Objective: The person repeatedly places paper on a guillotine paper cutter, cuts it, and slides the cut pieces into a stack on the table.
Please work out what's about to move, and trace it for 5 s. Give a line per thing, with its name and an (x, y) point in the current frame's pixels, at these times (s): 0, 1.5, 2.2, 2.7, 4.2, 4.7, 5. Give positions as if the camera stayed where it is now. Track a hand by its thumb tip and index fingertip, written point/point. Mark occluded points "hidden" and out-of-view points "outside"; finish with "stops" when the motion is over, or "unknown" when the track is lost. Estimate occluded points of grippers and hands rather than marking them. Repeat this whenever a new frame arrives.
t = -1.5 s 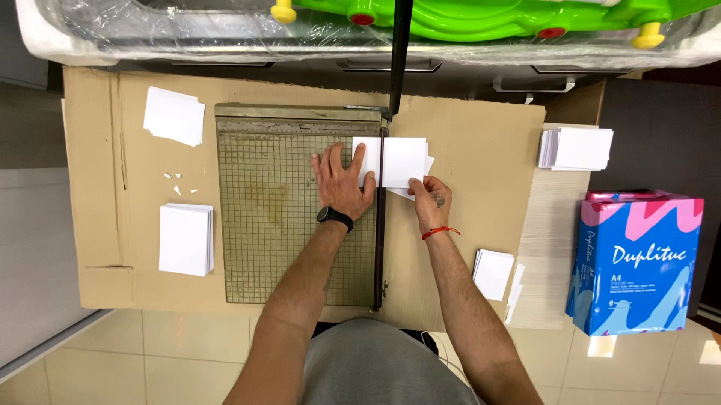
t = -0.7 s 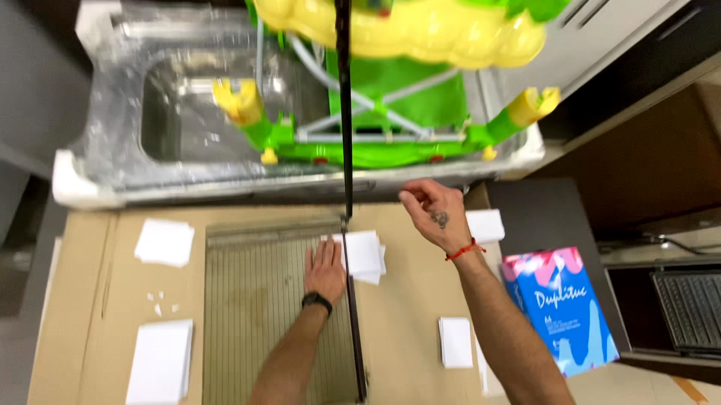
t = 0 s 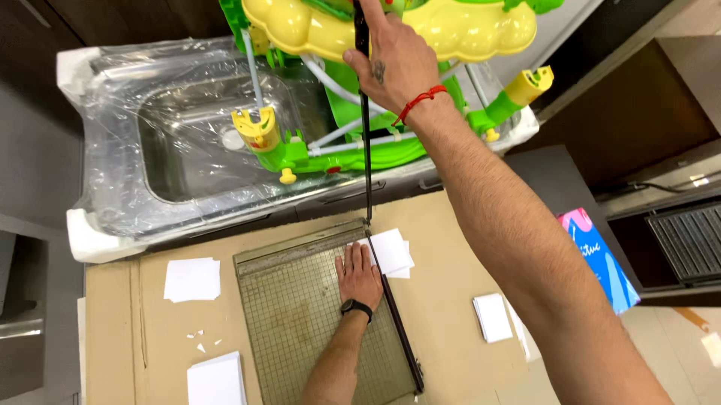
black cutter blade arm: (365, 101) (408, 319) (419, 334) (415, 192) (365, 161) stops
small bunch of white paper pieces: (384, 252) (393, 253) (398, 255) (395, 256) (385, 258) (403, 256) (437, 302)
left hand: (376, 265)/(364, 243) (377, 266)/(371, 244) (377, 267)/(371, 246) (378, 266)/(369, 243) (362, 273)/(355, 255) (398, 265)/(389, 236) (435, 321)/(428, 281)
right hand: (348, 54)/outside outside/(439, 385) outside (429, 165)/(453, 146) (396, 267)/(397, 264) (436, 308)/(436, 312) (481, 395)/outside

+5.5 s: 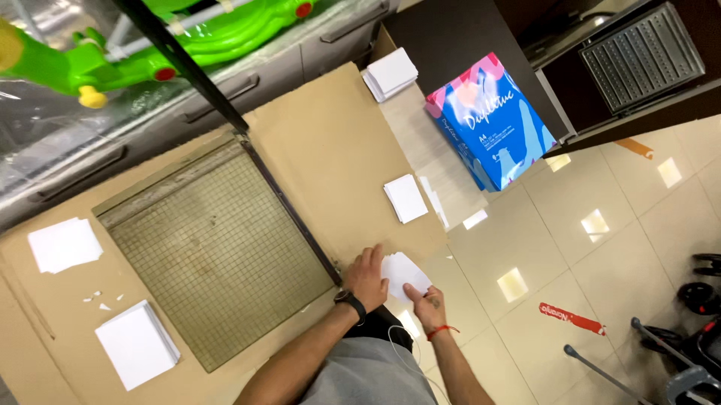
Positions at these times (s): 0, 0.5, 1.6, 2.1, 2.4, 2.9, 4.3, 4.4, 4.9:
small bunch of white paper pieces: (404, 276) (254, 279) (228, 280) (255, 268) (325, 242) (404, 200) (398, 191) stops
left hand: (388, 280)/(382, 248) (231, 289)/(230, 283) (224, 286)/(223, 274) (245, 273)/(242, 273) (306, 237)/(308, 231) (390, 196)/(391, 184) (254, 297)/(247, 289) (224, 317)/(218, 310) (133, 393)/(111, 394)
right hand: (403, 284)/(405, 285) (265, 276)/(269, 267) (237, 278)/(229, 273) (265, 271)/(270, 271) (329, 247)/(336, 249) (411, 214)/(413, 223) (268, 260)/(291, 261) (238, 288)/(258, 284) (146, 376)/(136, 365)

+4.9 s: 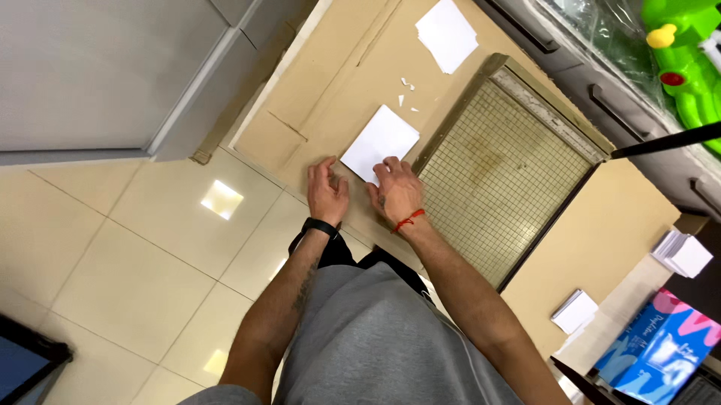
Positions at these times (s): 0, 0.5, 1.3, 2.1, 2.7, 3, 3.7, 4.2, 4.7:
left hand: (342, 178)/(334, 159) (347, 172)/(336, 151) (352, 169)/(344, 152) (355, 162)/(355, 152) (353, 166)/(350, 148) (356, 164)/(343, 145) (366, 168)/(365, 156) (373, 175)/(365, 163) (358, 162)/(365, 160)
right hand: (370, 187)/(377, 174) (364, 181)/(375, 162) (363, 164)/(378, 151) (356, 169)/(377, 151) (372, 158)/(384, 137) (376, 155)/(386, 130) (358, 164)/(385, 141) (362, 158)/(383, 143) (386, 159)/(404, 134)

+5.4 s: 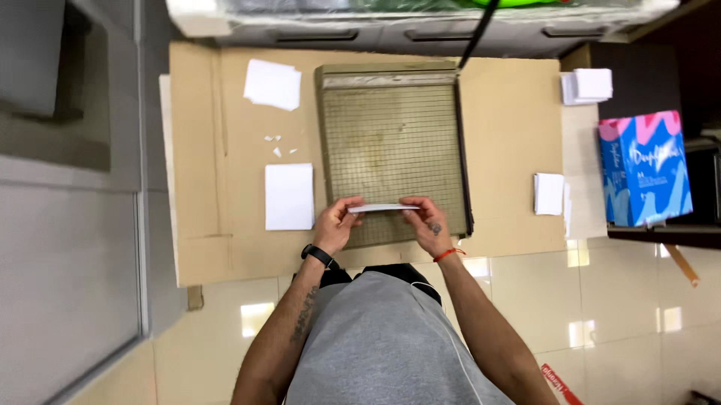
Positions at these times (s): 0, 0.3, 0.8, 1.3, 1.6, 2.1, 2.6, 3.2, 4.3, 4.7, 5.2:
thin stack of white paper sheets: (382, 208) (386, 204) (382, 198) (409, 199) (429, 192) (445, 182) (449, 121) (458, 110) stops
left hand: (356, 211)/(362, 198) (363, 205)/(372, 197) (365, 205)/(367, 197) (387, 201)/(386, 208) (402, 199)/(404, 208) (435, 183)/(415, 186) (440, 130)/(430, 116) (446, 118)/(437, 99) (452, 120)/(440, 100) (449, 123)/(446, 100) (449, 120)/(446, 98)
right hand: (403, 209)/(402, 197) (401, 206)/(398, 198) (402, 202)/(399, 195) (430, 199)/(428, 194) (449, 190)/(448, 191) (464, 186)/(467, 190) (466, 128)/(467, 134) (473, 117)/(472, 121) (475, 116)/(476, 116) (480, 122)/(479, 122) (547, 68)/(558, 46)

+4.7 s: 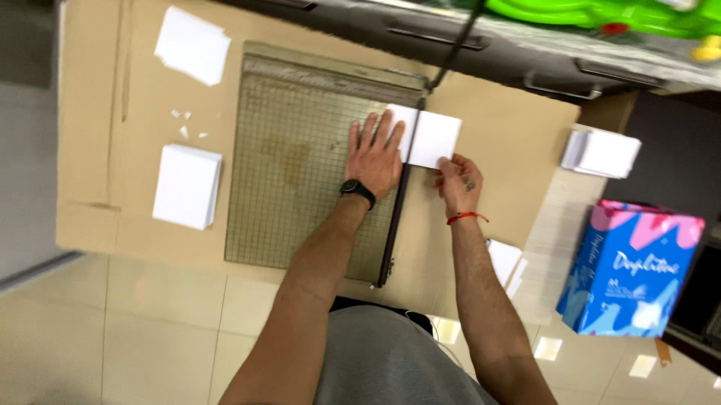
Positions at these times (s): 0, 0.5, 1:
left hand: (397, 151)/(402, 122) (398, 148)/(403, 119) (410, 156)/(416, 118)
right hand: (441, 158)/(445, 156) (515, 135)/(542, 108) outside

